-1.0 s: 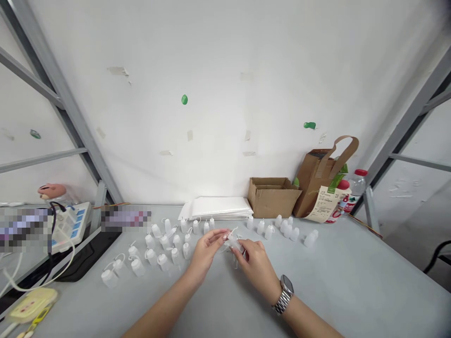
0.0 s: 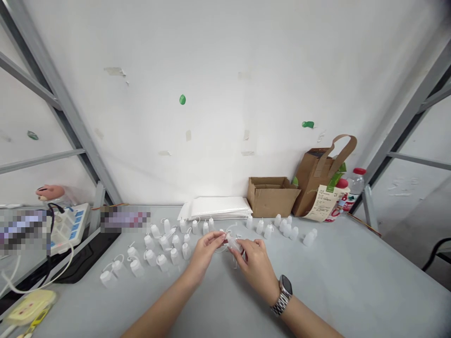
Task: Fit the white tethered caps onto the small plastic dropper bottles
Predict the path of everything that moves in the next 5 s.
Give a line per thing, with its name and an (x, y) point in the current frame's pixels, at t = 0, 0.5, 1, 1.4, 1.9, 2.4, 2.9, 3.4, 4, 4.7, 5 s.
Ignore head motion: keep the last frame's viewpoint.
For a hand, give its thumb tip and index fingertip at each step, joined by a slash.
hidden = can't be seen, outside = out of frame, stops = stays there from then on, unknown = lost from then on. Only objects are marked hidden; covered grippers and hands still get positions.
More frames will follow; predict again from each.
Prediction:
left hand: (225, 235)/(227, 234) (227, 237)/(232, 235) (227, 241)/(237, 237) (227, 242)/(237, 239) (224, 240)/(235, 240) (224, 240)/(233, 238) (225, 241)/(235, 238) (228, 243)/(237, 239) (223, 240)/(235, 239) (228, 238)/(237, 236) (226, 238)/(233, 233)
right hand: (233, 247)/(232, 245) (230, 250)/(231, 247) (231, 249)/(232, 252) (228, 249)/(231, 262) (228, 247)/(230, 262) (227, 249)/(225, 264) (229, 250)/(228, 258) (233, 252)/(230, 253) (228, 247)/(232, 263) (225, 252)/(228, 253) (225, 250)/(226, 254)

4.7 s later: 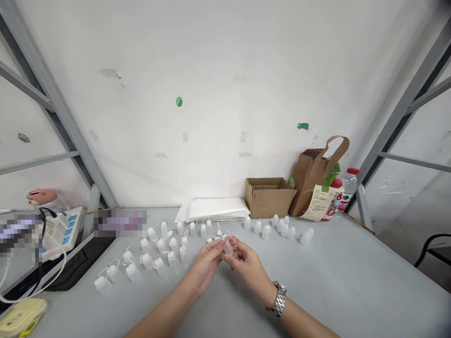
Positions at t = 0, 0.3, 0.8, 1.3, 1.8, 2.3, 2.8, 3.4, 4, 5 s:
small translucent dropper bottle: (229, 249) (228, 247) (231, 250) (231, 251) (231, 252) (229, 247) (228, 248) (224, 254) (233, 245) (246, 227)
white tethered cap: (226, 240) (223, 239) (226, 241) (226, 244) (225, 244) (226, 239) (225, 240) (221, 246) (231, 232) (247, 216)
left hand: (226, 239)/(234, 237) (224, 240)/(231, 234) (224, 243)/(234, 233) (225, 244)/(235, 234) (225, 245)/(235, 236) (222, 243)/(234, 235) (221, 243)/(233, 234) (222, 244)/(229, 231) (219, 234)/(230, 232) (219, 248)/(225, 238)
right hand: (223, 253)/(226, 255) (223, 251)/(224, 256) (230, 253)/(231, 260) (235, 254)/(230, 257) (233, 255)/(230, 258) (225, 253)/(231, 261) (223, 252)/(230, 262) (219, 262)/(229, 266) (238, 248)/(223, 252) (248, 230)/(239, 230)

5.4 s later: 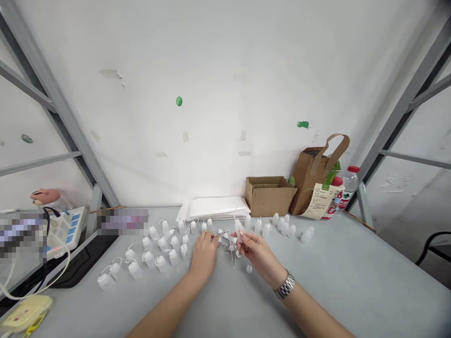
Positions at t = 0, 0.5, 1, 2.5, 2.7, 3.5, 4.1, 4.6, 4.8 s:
small translucent dropper bottle: (239, 230) (238, 233) (233, 241) (232, 244) (233, 244) (233, 237) (234, 239) (231, 245) (230, 245)
white tethered cap: (237, 221) (230, 229) (225, 236) (223, 237) (224, 238) (223, 232) (224, 233) (222, 241) (223, 241)
left hand: (214, 242)/(220, 239) (221, 235)/(221, 234) (223, 234)/(224, 233) (224, 237)/(225, 235) (226, 237)/(225, 234) (228, 240)/(227, 239) (219, 227)/(226, 235) (223, 237)/(226, 239) (225, 237)/(229, 239)
right hand: (240, 232)/(232, 237) (236, 237)/(235, 231) (235, 245)/(230, 236) (233, 245)/(230, 246) (236, 234)/(230, 257) (235, 242)/(233, 239) (237, 243)/(236, 239) (231, 247)/(231, 248) (233, 238)/(234, 259)

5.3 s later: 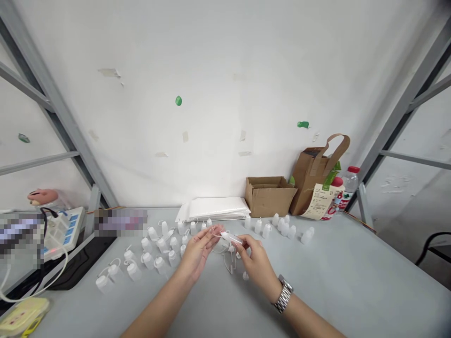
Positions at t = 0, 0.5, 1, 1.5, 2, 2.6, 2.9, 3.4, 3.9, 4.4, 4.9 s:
small translucent dropper bottle: (233, 239) (233, 243) (232, 244) (232, 245) (234, 245) (236, 238) (234, 240) (231, 243) (231, 245) (287, 246) (272, 240)
white tethered cap: (223, 234) (222, 238) (221, 239) (220, 241) (222, 241) (225, 233) (223, 235) (222, 238) (224, 237) (282, 241) (275, 234)
left hand: (215, 229)/(218, 227) (213, 228)/(225, 230) (213, 228)/(224, 231) (211, 228)/(222, 233) (215, 231)/(226, 236) (211, 225)/(221, 229) (216, 229)/(221, 239) (220, 232)/(220, 246) (219, 232)/(223, 246) (222, 244)/(224, 244) (223, 246)/(227, 247)
right hand: (235, 242)/(233, 245) (236, 249)/(233, 244) (237, 250)/(233, 244) (237, 253)/(233, 245) (239, 252)/(234, 246) (239, 243)/(236, 243) (237, 244)/(235, 244) (237, 246)/(235, 248) (232, 253)/(229, 247) (280, 246)/(288, 254) (293, 241)/(293, 232)

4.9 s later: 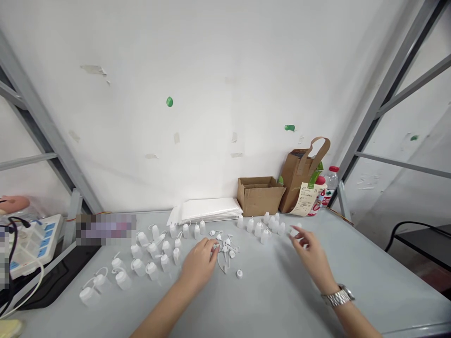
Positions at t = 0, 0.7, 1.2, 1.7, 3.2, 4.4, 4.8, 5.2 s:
small translucent dropper bottle: (293, 233) (295, 233) (273, 233) (220, 248) (226, 244) (219, 250) (221, 247) (222, 245)
white tethered cap: hidden (226, 256) (216, 241) (216, 238) (220, 237) (216, 241) (220, 241) (218, 237)
left hand: (217, 247)/(221, 247) (225, 261)/(224, 267) (218, 235)/(216, 240) (216, 236)/(214, 237) (219, 238)/(220, 235) (218, 235)/(214, 234) (222, 238)/(223, 236) (217, 236)/(220, 231)
right hand: (283, 237)/(283, 229) (291, 229)/(294, 231) (269, 235)/(269, 234) (217, 254)/(219, 258) (225, 248)/(222, 246) (223, 251)/(223, 248) (223, 250)/(223, 248) (220, 249)/(222, 251)

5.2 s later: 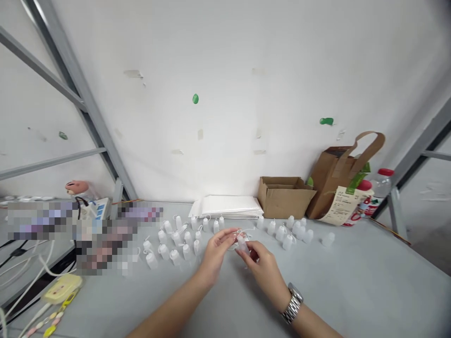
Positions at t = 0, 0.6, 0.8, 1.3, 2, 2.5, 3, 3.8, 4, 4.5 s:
left hand: (236, 235)/(239, 230) (241, 240)/(242, 232) (241, 240)/(246, 234) (238, 239)/(247, 234) (239, 242)/(248, 237) (234, 240)/(246, 237) (235, 241)/(242, 238) (236, 238)/(246, 235) stops
right hand: (239, 248)/(240, 250) (241, 249)/(247, 254) (240, 250)/(245, 255) (242, 250)/(245, 254) (240, 251)/(242, 256) (238, 247)/(241, 257) (240, 252)/(242, 260) (237, 248)/(244, 253) (237, 247)/(244, 250) (238, 248)/(238, 256)

